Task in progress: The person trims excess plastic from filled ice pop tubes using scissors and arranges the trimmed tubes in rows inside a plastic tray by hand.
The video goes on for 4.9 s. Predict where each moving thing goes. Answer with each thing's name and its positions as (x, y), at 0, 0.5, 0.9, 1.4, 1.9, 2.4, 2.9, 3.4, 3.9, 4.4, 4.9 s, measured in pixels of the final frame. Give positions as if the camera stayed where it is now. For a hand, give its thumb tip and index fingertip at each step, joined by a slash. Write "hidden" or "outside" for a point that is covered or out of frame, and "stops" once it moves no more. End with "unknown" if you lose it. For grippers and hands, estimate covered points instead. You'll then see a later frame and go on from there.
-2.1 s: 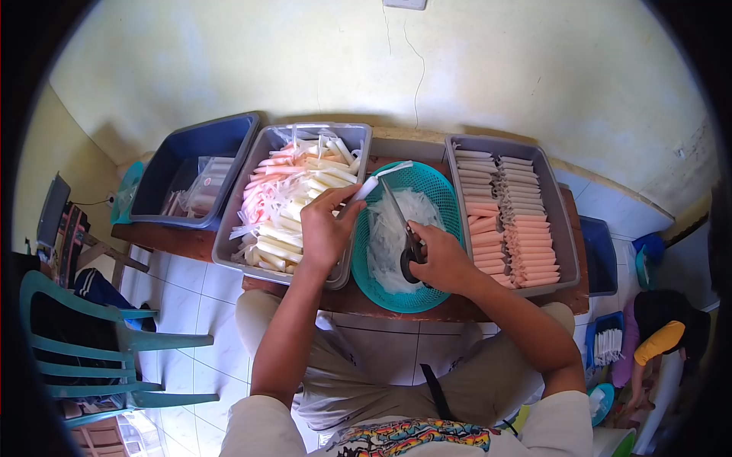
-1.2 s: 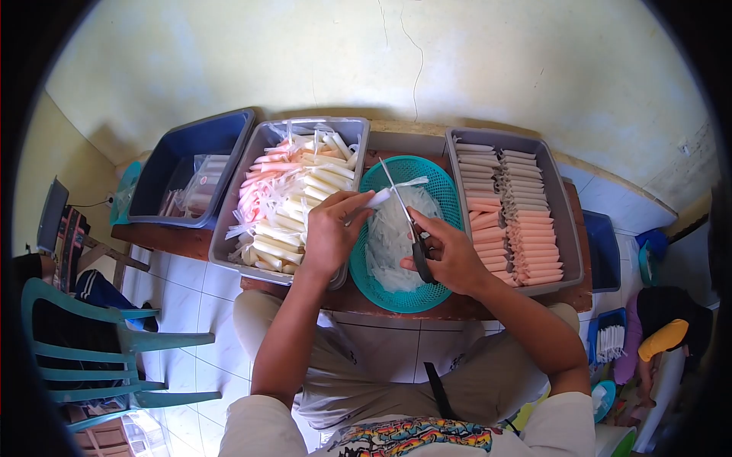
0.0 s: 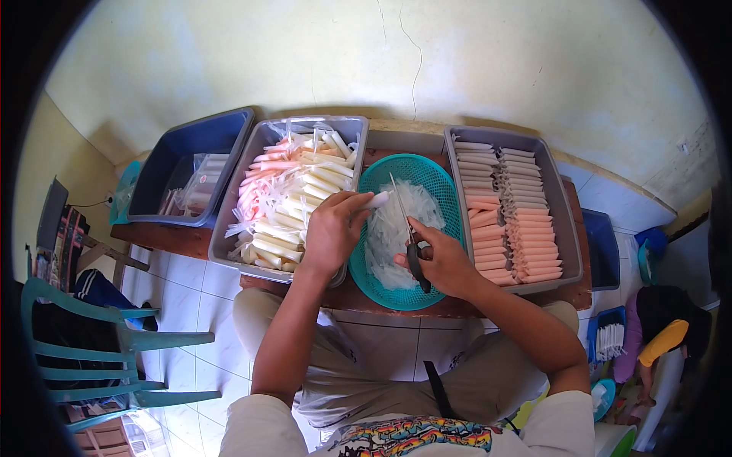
black-handled scissors: (409, 235) (411, 227) (407, 233) (406, 235) (411, 252) stops
white ice pop tube: (366, 207) (373, 202) (377, 198) (382, 202) (427, 214) (494, 204) (521, 193) (525, 176) stops
left hand: (366, 213)/(369, 195) (373, 209)/(380, 180) (377, 214)/(381, 173) (384, 215)/(383, 188) (426, 216)/(413, 196) (488, 202)/(479, 186) (513, 197)/(511, 185) (513, 188)/(515, 169) (512, 195)/(513, 171) stops
right hand: (393, 261)/(409, 222) (398, 255)/(410, 213) (406, 259)/(409, 222) (400, 267)/(409, 229) (444, 233)/(443, 213) (504, 216)/(509, 207) (528, 198)/(531, 194) (537, 177)/(533, 176) stops

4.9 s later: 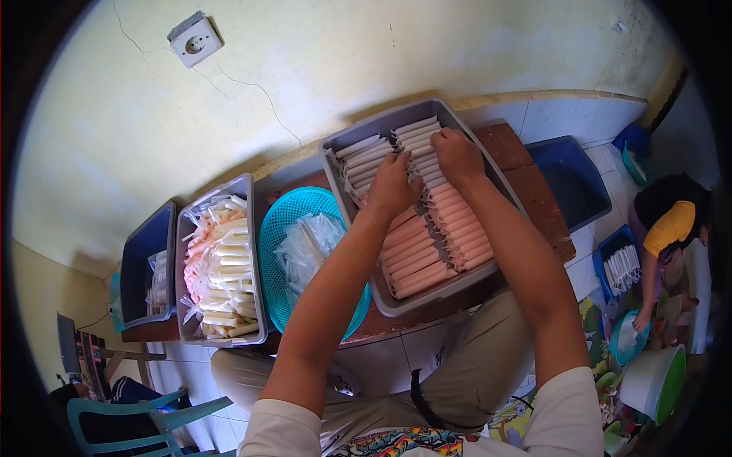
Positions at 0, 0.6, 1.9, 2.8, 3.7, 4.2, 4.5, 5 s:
white ice pop tube: hidden hidden (372, 153) (366, 176) (291, 257) (282, 266) (273, 266) (258, 262)
left hand: (420, 181)/(407, 150) (417, 187)/(408, 153) (367, 167)/(365, 159) (364, 180)/(355, 170) (301, 265)/(296, 248) (289, 272)/(285, 253) (276, 272)/(271, 253) (264, 269)/(256, 251)
right hand: (440, 144)/(438, 144) (440, 146)/(438, 145) (392, 154)/(389, 153) (392, 176)/(385, 165) (300, 247)/(298, 231) (295, 234)/(299, 230) (296, 225)/(298, 222) (289, 238)/(291, 219)

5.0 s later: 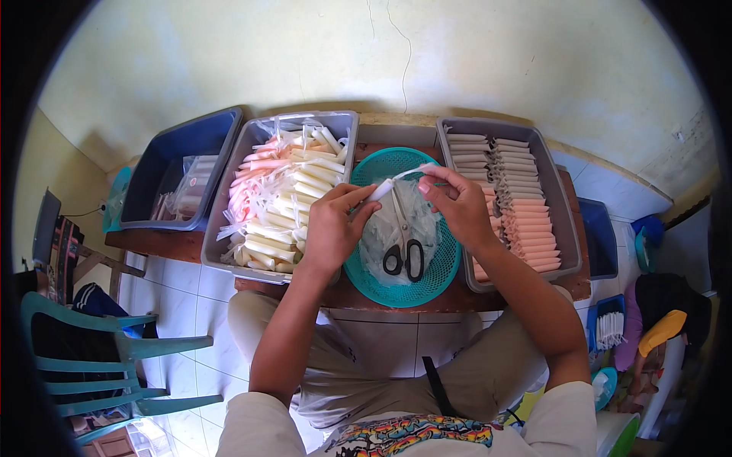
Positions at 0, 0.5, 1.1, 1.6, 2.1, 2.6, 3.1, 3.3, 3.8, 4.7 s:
black-handled scissors: (403, 238) (400, 233) (401, 231) (408, 224) (411, 229) (410, 224) (408, 232) (409, 237) (405, 230) (398, 234)
white ice pop tube: (371, 199) (364, 196) (366, 198) (344, 187) (354, 191) (362, 197) (361, 202) (359, 203) (355, 194) (363, 187)
left hand: (376, 207)/(375, 187) (371, 203)/(366, 185) (372, 205)/(368, 185) (350, 193)/(345, 174) (359, 198)/(358, 177) (362, 205)/(365, 182) (360, 207)/(364, 187) (359, 209)/(364, 191) (357, 201)/(357, 182) (363, 202)/(358, 179)
right hand: (421, 187)/(420, 172) (394, 259)/(405, 221) (401, 250)/(404, 220) (408, 263)/(409, 211) (403, 272)/(405, 206) (399, 264)/(404, 201) (391, 265)/(403, 211) (392, 264)/(403, 218) (388, 263)/(407, 213) (401, 254)/(403, 219)

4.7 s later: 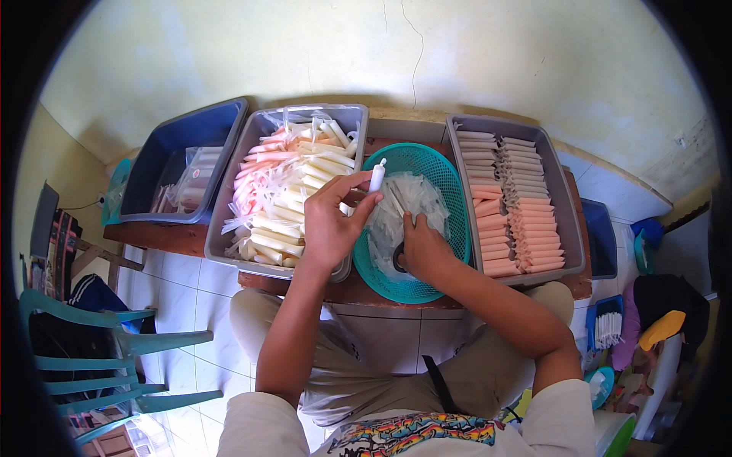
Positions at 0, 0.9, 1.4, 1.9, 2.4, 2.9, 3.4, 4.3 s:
white ice pop tube: (376, 182) (437, 204) (511, 190) (528, 174) stops
left hand: (376, 197)/(372, 173) (433, 209)/(426, 192) (512, 194)/(506, 184) (522, 174)/(517, 165) (517, 175)/(515, 164) (515, 183)/(514, 168) (512, 185)/(515, 169) (511, 179)/(515, 167)
right hand: (409, 250)/(412, 214) (450, 225)/(454, 206) (519, 201)/(523, 194) (540, 179)/(539, 176) (540, 169)/(533, 169) stops

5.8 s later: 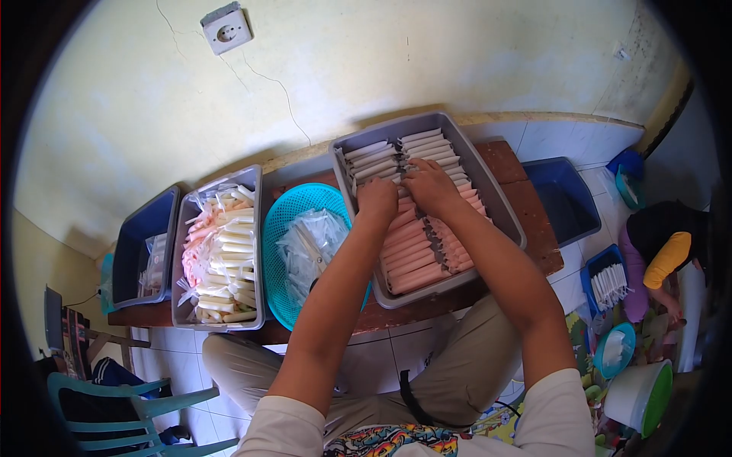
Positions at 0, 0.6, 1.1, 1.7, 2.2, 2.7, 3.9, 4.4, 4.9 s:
white ice pop tube: hidden (390, 170) (395, 159) (343, 198) (292, 253) (277, 262) (263, 256) (266, 256) (270, 256)
left hand: (388, 199)/(386, 194) (403, 179)/(396, 171) (409, 164)/(397, 156) (356, 202)/(349, 184) (304, 257)/(300, 240) (282, 270)/(279, 254) (269, 266)/(262, 248) stops
right hand: (409, 186)/(408, 187) (408, 178)/(408, 173) (411, 172)/(411, 163) (358, 199)/(358, 177) (305, 246)/(300, 236) (289, 241)/(290, 236) (296, 236)/(302, 219) (319, 292)/(325, 263) (322, 293)/(327, 253)

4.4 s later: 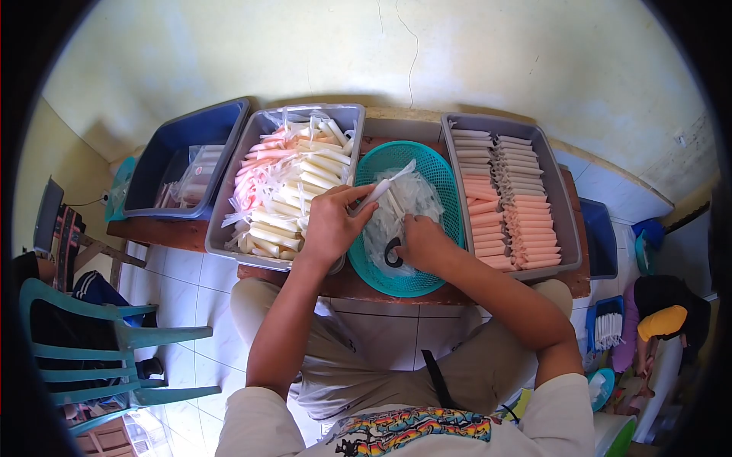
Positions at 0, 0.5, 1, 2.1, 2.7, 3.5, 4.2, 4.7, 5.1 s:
black-handled scissors: (401, 226) (403, 226) (411, 221) (416, 225) (417, 226) (418, 218) (404, 214) (401, 224) (400, 226)
right hand: (396, 252)/(409, 225) (396, 254)/(411, 216) (418, 252)/(416, 203) (407, 263)/(418, 204) (406, 264)/(416, 205) (405, 248)/(418, 198) (400, 240)/(408, 202) (400, 249)/(408, 212) (400, 249)/(406, 211)

